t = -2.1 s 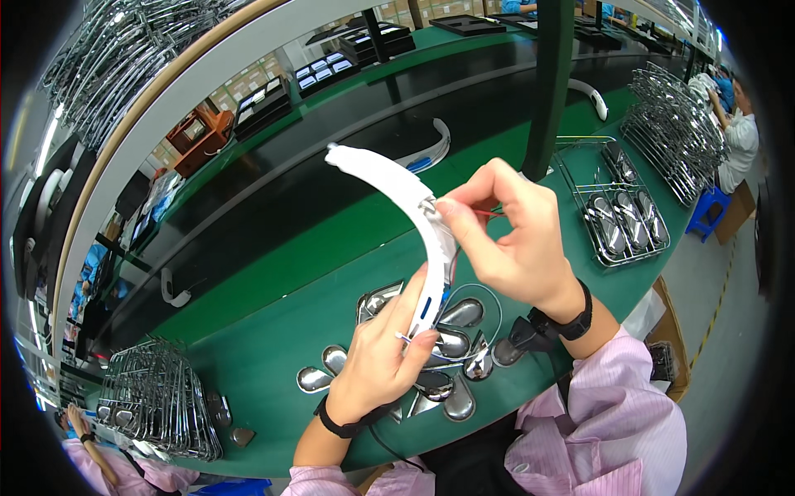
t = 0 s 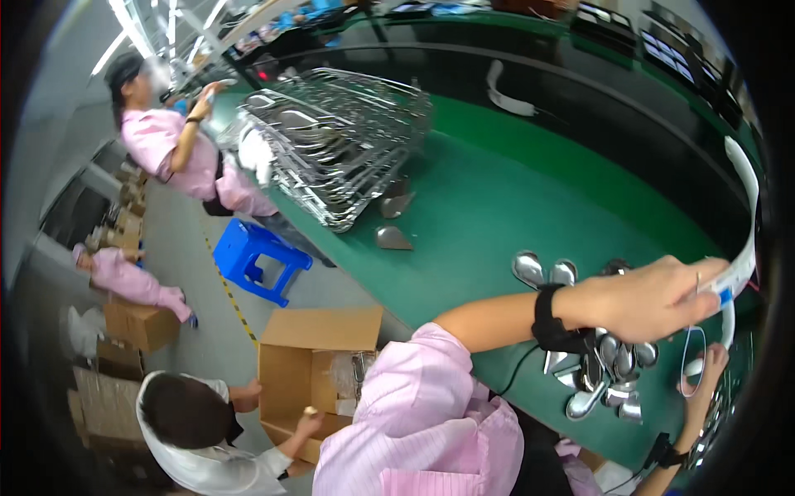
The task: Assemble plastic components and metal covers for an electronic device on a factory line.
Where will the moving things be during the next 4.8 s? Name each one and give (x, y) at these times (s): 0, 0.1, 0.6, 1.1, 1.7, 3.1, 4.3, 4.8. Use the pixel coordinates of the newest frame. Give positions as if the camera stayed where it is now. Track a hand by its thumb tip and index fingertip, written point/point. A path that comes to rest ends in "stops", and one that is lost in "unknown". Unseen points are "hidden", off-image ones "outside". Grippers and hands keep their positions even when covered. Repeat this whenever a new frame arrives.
white curved plastic housing: (745, 254) (744, 270) (674, 298) (520, 379) (400, 383) (441, 302) (503, 350) (565, 415)
white curved plastic housing: (728, 322) (719, 353) (712, 360) stops
left hand: (712, 303)/(725, 272) (708, 302)/(715, 284) (617, 304)/(620, 317) (411, 413)/(450, 404) (380, 426)/(390, 396) (417, 388)/(437, 324) (457, 412)/(474, 376) (479, 452)/(506, 422)
right hand: (690, 372)/(709, 347) (669, 403)/(692, 376) (731, 288)/(707, 272) (607, 315)/(590, 293) (446, 381)/(455, 369) (540, 380)/(558, 359) (525, 375)/(531, 358) (661, 321)/(636, 325)

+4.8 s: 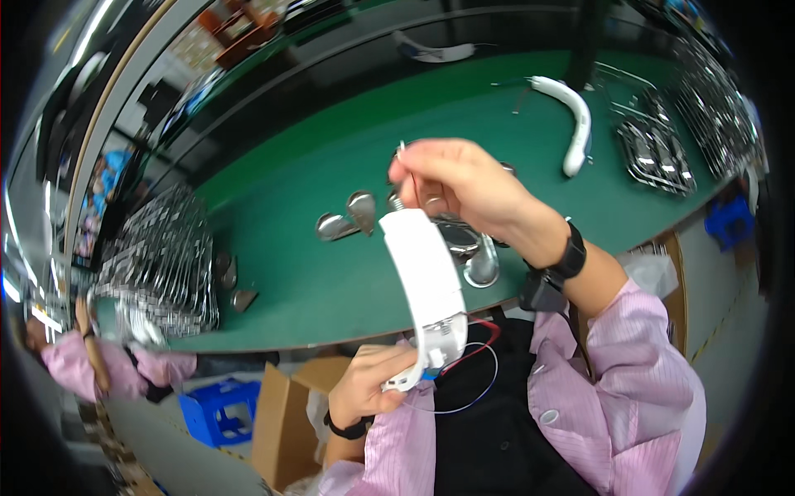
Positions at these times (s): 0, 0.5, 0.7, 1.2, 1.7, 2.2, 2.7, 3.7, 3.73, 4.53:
white curved plastic housing: (432, 298) (364, 184) (343, 161) (385, 180) (397, 183) (409, 177) (382, 79) (340, 179) (362, 181) (418, 181)
white curved plastic housing: (431, 53) (431, 53) (431, 53) (431, 53) (431, 53) (431, 53) (431, 53) (511, 77) (521, 85) (524, 88)
left hand: (409, 394)/(419, 350) (359, 249)/(384, 218) (348, 220)/(371, 182) (413, 285)/(411, 229) (444, 287)/(410, 233) (444, 275)/(413, 225) (393, 172)/(380, 143) (297, 249)/(362, 240) (321, 246)/(382, 243) (438, 285)/(417, 231)
right hand: (408, 145)/(396, 174) (449, 192)/(450, 152) (408, 259)/(418, 231) (417, 179)/(427, 168) (415, 190)/(427, 183) (430, 185)/(432, 173) (394, 44)/(404, 49) (518, 93)/(506, 87) (531, 106)/(519, 102) (437, 198)/(441, 187)

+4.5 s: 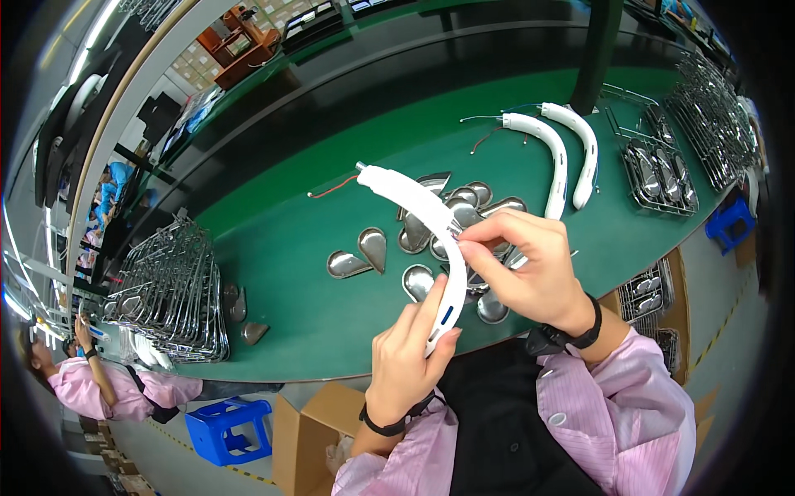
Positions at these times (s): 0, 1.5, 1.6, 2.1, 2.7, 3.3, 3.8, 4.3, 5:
white curved plastic housing: (443, 229) (463, 245) (475, 258) (512, 294) (377, 128) (408, 127) (404, 55) (478, 44) (478, 44)
white curved plastic housing: hidden (236, 195) (236, 195) (236, 195) (236, 195) (236, 195) (236, 195) (236, 195) (294, 104)
teardrop chrome cover: hidden hidden hidden hidden (416, 145) (450, 159) (378, 95) (466, 63) (466, 63)
teardrop chrome cover: hidden hidden hidden hidden (509, 174) (488, 147) (517, 141) (522, 146) (509, 158)
left hand: (458, 327)/(440, 277) (458, 346)/(455, 295) (453, 362)/(459, 310) (432, 395)/(451, 356) (342, 175)/(382, 150) (444, 161)/(414, 133) (385, 123)/(384, 104) (248, 163)/(251, 152) (252, 176)/(245, 167)
right hand: (464, 251)/(468, 239) (513, 216)/(524, 193) (509, 177)/(501, 171) (490, 124)/(489, 146) (518, 184)/(515, 167) (488, 169)/(494, 126) (518, 156)/(523, 126) (522, 163)/(522, 127) (511, 171)/(515, 140)

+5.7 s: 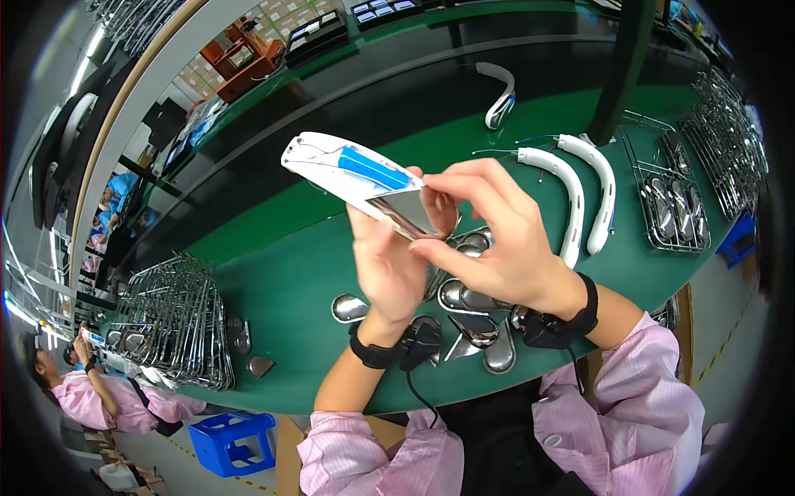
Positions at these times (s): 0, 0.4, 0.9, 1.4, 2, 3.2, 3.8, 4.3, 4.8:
white curved plastic housing: (573, 190) (573, 190) (573, 190) (573, 190) (573, 190) (573, 190) (588, 209) (486, 179) (432, 183)
white curved plastic housing: (358, 174) (345, 180) (376, 178) (366, 171) (417, 157) (408, 143) stops
teardrop chrome cover: (416, 213) (423, 222) (432, 227) (422, 229) (441, 263) (461, 150) stops
teardrop chrome cover: hidden hidden hidden hidden hidden (530, 242) (624, 282) (594, 193) (479, 221)
left hand: (377, 218)/(386, 171) (409, 208)/(385, 176) (401, 222)/(386, 172) (375, 210)/(398, 168) (393, 212)/(429, 170) (529, 184)/(511, 170) (585, 223)/(581, 221) (460, 171)/(475, 149) (437, 200)/(427, 160)
right hand: (428, 246)/(436, 184) (428, 252)/(426, 196) (424, 252)/(428, 253) (430, 248)/(452, 261) (439, 244)/(433, 233) (549, 257)/(546, 241) (633, 292)/(645, 267) (593, 231)/(607, 178) (483, 254)/(492, 197)

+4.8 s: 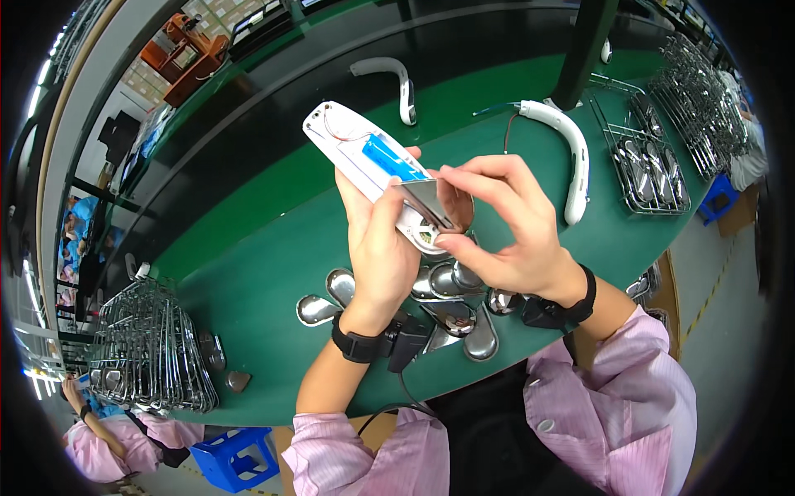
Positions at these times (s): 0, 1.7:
white curved plastic housing: (376, 167) (398, 172)
teardrop chrome cover: (439, 205) (458, 237)
left hand: (389, 185)/(373, 140) (462, 221)/(396, 146)
right hand: (448, 240)/(452, 176) (462, 245)/(451, 268)

